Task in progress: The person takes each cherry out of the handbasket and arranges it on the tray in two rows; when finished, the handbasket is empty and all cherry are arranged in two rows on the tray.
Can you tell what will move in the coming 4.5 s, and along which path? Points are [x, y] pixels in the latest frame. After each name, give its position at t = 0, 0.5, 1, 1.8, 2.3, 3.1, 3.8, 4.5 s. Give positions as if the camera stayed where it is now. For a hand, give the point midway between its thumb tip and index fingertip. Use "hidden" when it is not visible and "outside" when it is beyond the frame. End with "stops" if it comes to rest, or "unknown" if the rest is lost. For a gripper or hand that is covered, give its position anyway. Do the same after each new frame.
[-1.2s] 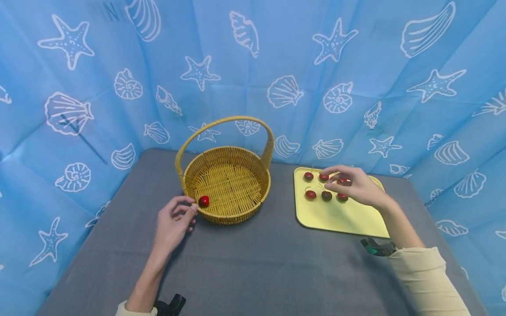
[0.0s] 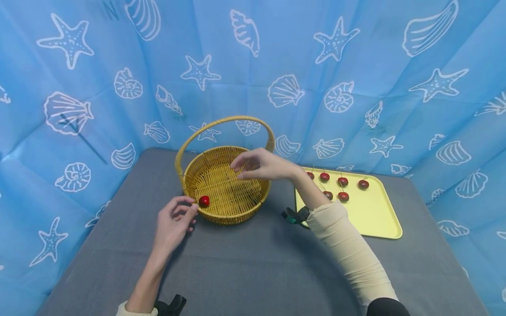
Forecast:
bright red cherry: [204, 202] [204, 202] [204, 202] [204, 202] [202, 203] [211, 189] [275, 177] [339, 174]
right hand: [240, 173] [219, 174] [209, 177] [208, 195] [208, 202] [215, 191] [278, 179] [343, 174]

